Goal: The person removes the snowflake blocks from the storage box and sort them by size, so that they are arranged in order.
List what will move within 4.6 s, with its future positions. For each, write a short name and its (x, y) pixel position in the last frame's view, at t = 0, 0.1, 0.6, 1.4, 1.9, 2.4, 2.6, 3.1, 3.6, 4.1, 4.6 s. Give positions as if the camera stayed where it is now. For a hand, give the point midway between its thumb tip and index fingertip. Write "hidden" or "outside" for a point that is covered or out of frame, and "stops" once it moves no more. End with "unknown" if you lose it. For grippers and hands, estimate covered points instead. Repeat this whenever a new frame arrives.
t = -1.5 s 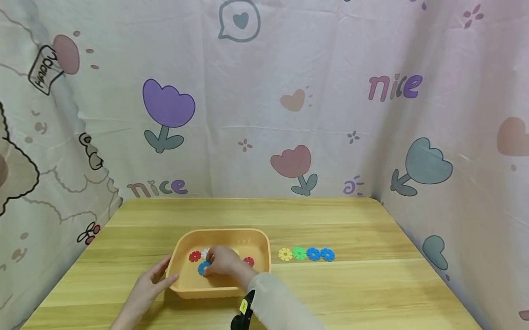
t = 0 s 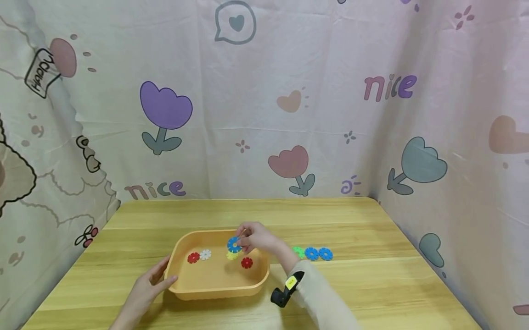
blue snowflake block: (234, 245) (240, 242) (273, 237) (323, 241) (340, 249) (340, 253) stops
right hand: (230, 243) (235, 241) (270, 236) (321, 240) (339, 250) (340, 254) (340, 254) (338, 248) (315, 231) (283, 226) (245, 235)

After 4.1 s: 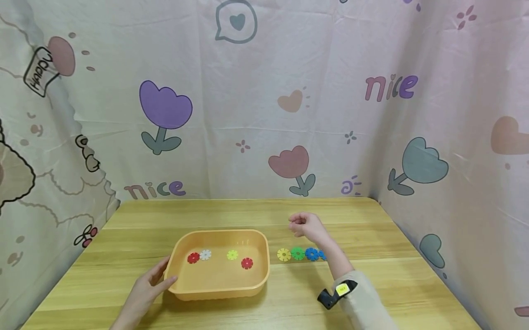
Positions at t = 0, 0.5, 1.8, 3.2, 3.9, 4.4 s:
red snowflake block: (247, 263) (247, 263) (238, 267) (242, 248) (305, 238) (341, 243)
right hand: (284, 226) (245, 235) (232, 272) (235, 249) (302, 238) (339, 244)

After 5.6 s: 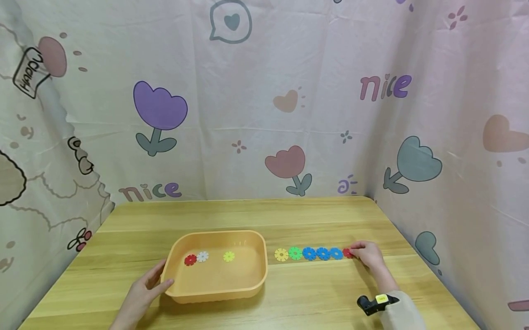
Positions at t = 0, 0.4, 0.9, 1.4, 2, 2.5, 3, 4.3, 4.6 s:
right hand: (349, 253) (347, 248) (319, 231) (278, 226) (233, 241) (225, 247) (221, 258) (223, 262) (226, 252)

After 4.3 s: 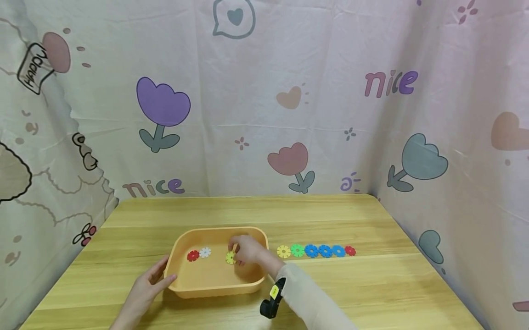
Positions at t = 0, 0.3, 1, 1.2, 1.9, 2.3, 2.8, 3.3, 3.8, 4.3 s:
small lime-yellow snowflake block: (231, 258) (234, 247) (279, 221) (294, 221) (355, 237) (362, 250) stops
right hand: (226, 259) (228, 248) (275, 222) (292, 223) (354, 239) (364, 251) (362, 252) (363, 250) (347, 235) (306, 220)

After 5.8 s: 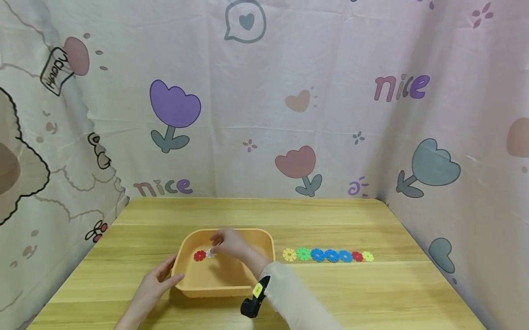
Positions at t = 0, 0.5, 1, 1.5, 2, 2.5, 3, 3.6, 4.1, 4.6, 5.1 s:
white snowflake block: (211, 253) (211, 254) (210, 259) (212, 262) (222, 260) (248, 237) (287, 233) (332, 240) (364, 244) (378, 251) (379, 254)
right hand: (203, 248) (202, 256) (203, 263) (205, 266) (215, 260) (242, 238) (282, 232) (331, 240) (362, 244) (380, 253) (380, 256)

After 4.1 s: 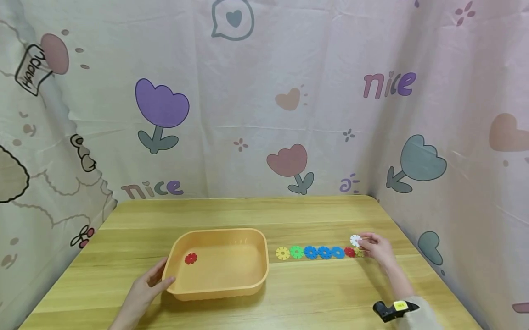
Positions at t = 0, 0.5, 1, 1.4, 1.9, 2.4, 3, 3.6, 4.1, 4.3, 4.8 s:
white snowflake block: (355, 240) (370, 247) (370, 250) stops
right hand: (354, 241) (372, 248) (372, 251) (374, 252) (369, 245) (336, 228) (287, 221) (226, 232) (190, 244) (183, 248) (179, 258)

